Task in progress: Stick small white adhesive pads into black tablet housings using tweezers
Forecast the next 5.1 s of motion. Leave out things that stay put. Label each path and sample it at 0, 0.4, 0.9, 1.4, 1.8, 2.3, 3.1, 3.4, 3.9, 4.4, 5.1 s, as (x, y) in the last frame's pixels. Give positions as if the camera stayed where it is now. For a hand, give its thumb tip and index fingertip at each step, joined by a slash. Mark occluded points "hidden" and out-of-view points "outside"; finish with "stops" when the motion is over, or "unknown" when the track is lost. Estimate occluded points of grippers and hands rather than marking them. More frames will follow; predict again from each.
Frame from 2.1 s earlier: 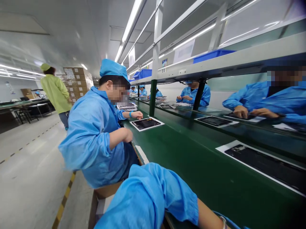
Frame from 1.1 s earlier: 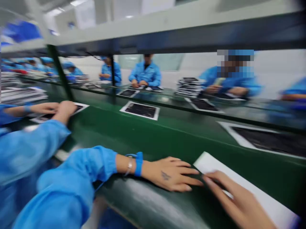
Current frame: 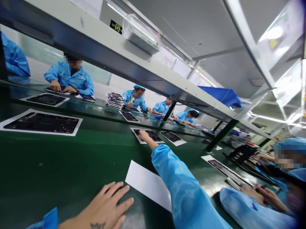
black tablet housing on white sheet: (148, 135) (144, 135) (106, 171) (100, 196) (95, 219) (95, 219) (95, 219) outside outside outside outside
black tweezers: hidden hidden hidden (230, 204) (215, 200) (211, 196) (220, 196) (225, 194) (127, 168) (126, 167) (123, 167)
small white adhesive pad: hidden hidden hidden hidden hidden (197, 206) (197, 194) (194, 188) (113, 184) stops
left hand: (123, 216)/(135, 202) (116, 186)/(127, 178) (93, 188)/(107, 184) unknown
right hand: (138, 136)/(139, 133) (129, 137)/(130, 134) (148, 178)/(141, 178) (227, 202)/(211, 195) (211, 194)/(203, 197) (204, 190)/(202, 196) (219, 189)/(209, 192) (217, 189)/(206, 186) (124, 167)/(122, 171) (120, 164)/(121, 173) (118, 165)/(122, 176)

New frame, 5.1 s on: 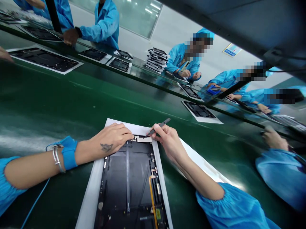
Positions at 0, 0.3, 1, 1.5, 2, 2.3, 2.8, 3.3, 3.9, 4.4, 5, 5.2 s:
black tablet housing on white sheet: (131, 186) (131, 186) (131, 186) (131, 186) (128, 183) (127, 182) (128, 183) (127, 182) stops
black tweezers: (158, 127) (158, 128) (158, 128) (157, 128) (158, 127) (158, 129) (152, 138) (161, 133) (167, 132) (165, 132) (181, 125) (149, 130)
left hand: (128, 138)/(132, 139) (128, 139)/(132, 140) (128, 138)/(132, 139) (128, 138)/(132, 139) (126, 137)/(135, 138) (125, 137)/(135, 138) (126, 138)/(134, 138) (126, 138)/(135, 139) (123, 138)/(137, 140) (124, 138)/(137, 140) (130, 142)/(143, 139) (133, 141)/(144, 138)
right hand: (153, 124)/(153, 135) (153, 124)/(152, 134) (153, 124)/(153, 134) (152, 124)/(153, 135) (151, 124)/(150, 133) (153, 125)/(151, 133) (145, 137)/(140, 139) (154, 131)/(150, 137) (163, 129)/(157, 134) (161, 130)/(157, 135) (171, 124)/(164, 125) (151, 130)/(146, 133)

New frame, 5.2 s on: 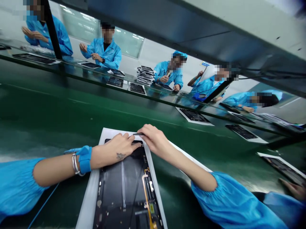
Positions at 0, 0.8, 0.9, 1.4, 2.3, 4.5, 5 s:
black tablet housing on white sheet: (126, 186) (131, 190) (132, 189) (131, 189) (130, 188) hidden (112, 92)
black tweezers: (140, 134) (138, 143) (140, 142) (150, 149) (143, 138) hidden (158, 173)
left hand: (128, 146)/(137, 143) (119, 146)/(127, 147) stops
right hand: (141, 134)/(138, 137) (141, 144)/(141, 147) (143, 143)/(142, 146) (145, 149)/(139, 149) (136, 139)/(134, 141) (155, 160)/(148, 156) (162, 167)/(152, 166)

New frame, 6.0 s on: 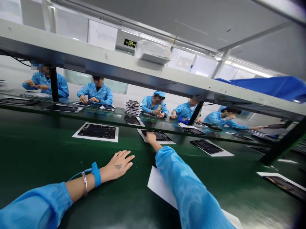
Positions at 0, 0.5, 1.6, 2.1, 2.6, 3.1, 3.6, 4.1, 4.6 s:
black tablet housing on white sheet: (157, 136) (150, 136) outside (126, 209) (126, 209) (126, 209) outside outside outside
black tweezers: hidden hidden (261, 214) (231, 197) (226, 195) (243, 188) (183, 186) (149, 174) (149, 173)
small white adhesive pad: hidden hidden hidden hidden (214, 201) (212, 185) (161, 196) (138, 190) (138, 190)
left hand: (132, 164)/(134, 158) (129, 159)/(131, 149) outside outside/(217, 214) (214, 226)/(215, 214) outside/(219, 212) (121, 179)/(120, 181) (119, 191)/(125, 191) (119, 190)/(125, 190)
right hand: (144, 138)/(146, 135) (134, 138)/(136, 135) (249, 210)/(237, 207) (224, 190)/(221, 196) (218, 187)/(219, 195) (238, 183)/(225, 185) (184, 182)/(177, 186) (144, 170)/(148, 184) (144, 170)/(148, 183)

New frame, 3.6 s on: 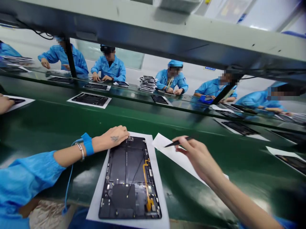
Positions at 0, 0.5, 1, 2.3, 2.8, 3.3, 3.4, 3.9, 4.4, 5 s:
black tweezers: (178, 142) (151, 134) (151, 133) (151, 134) (150, 135) (145, 140) (146, 139) (158, 136) stops
small white adhesive pad: (158, 147) (139, 141) stops
left hand: (128, 136)/(127, 138) (126, 143)/(131, 145) (126, 143)/(131, 144) (125, 143)/(133, 145) (126, 142)/(134, 144) (126, 142)/(133, 144) (126, 142)/(133, 144) (125, 145)/(136, 145) stops
right hand: (179, 137)/(173, 143) (146, 130)/(149, 141) (147, 130)/(149, 140) (146, 131)/(147, 140) (144, 133)/(143, 139) (139, 139)/(136, 142) (139, 138)/(137, 141) (154, 133)/(153, 139) (152, 134)/(151, 141) (152, 134)/(151, 142)

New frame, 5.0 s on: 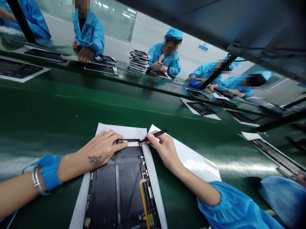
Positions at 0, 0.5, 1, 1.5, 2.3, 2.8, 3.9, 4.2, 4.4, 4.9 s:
black tablet housing on white sheet: (121, 188) hidden (95, 224) (95, 216) hidden hidden (129, 91) (111, 83) (106, 80) (106, 80)
black tweezers: (154, 136) (135, 137) (127, 143) (137, 154) (132, 148) (136, 148) (171, 161) (165, 159) (158, 161) hidden
left hand: (111, 145)/(126, 145) (119, 146)/(131, 142) (113, 148)/(123, 146) (114, 148)/(122, 149) (113, 147)/(124, 148) (111, 142)/(121, 144) (104, 72)/(101, 72) (98, 77)/(92, 70) (116, 107)/(116, 97) (127, 125)/(128, 115)
right hand: (147, 132)/(146, 139) (138, 137)/(134, 141) (130, 144)/(129, 147) (138, 151)/(130, 152) (133, 146)/(125, 145) (137, 145)/(129, 144) (170, 155)/(163, 158) (162, 154)/(155, 156) (154, 159)/(150, 166) (168, 101)/(170, 98)

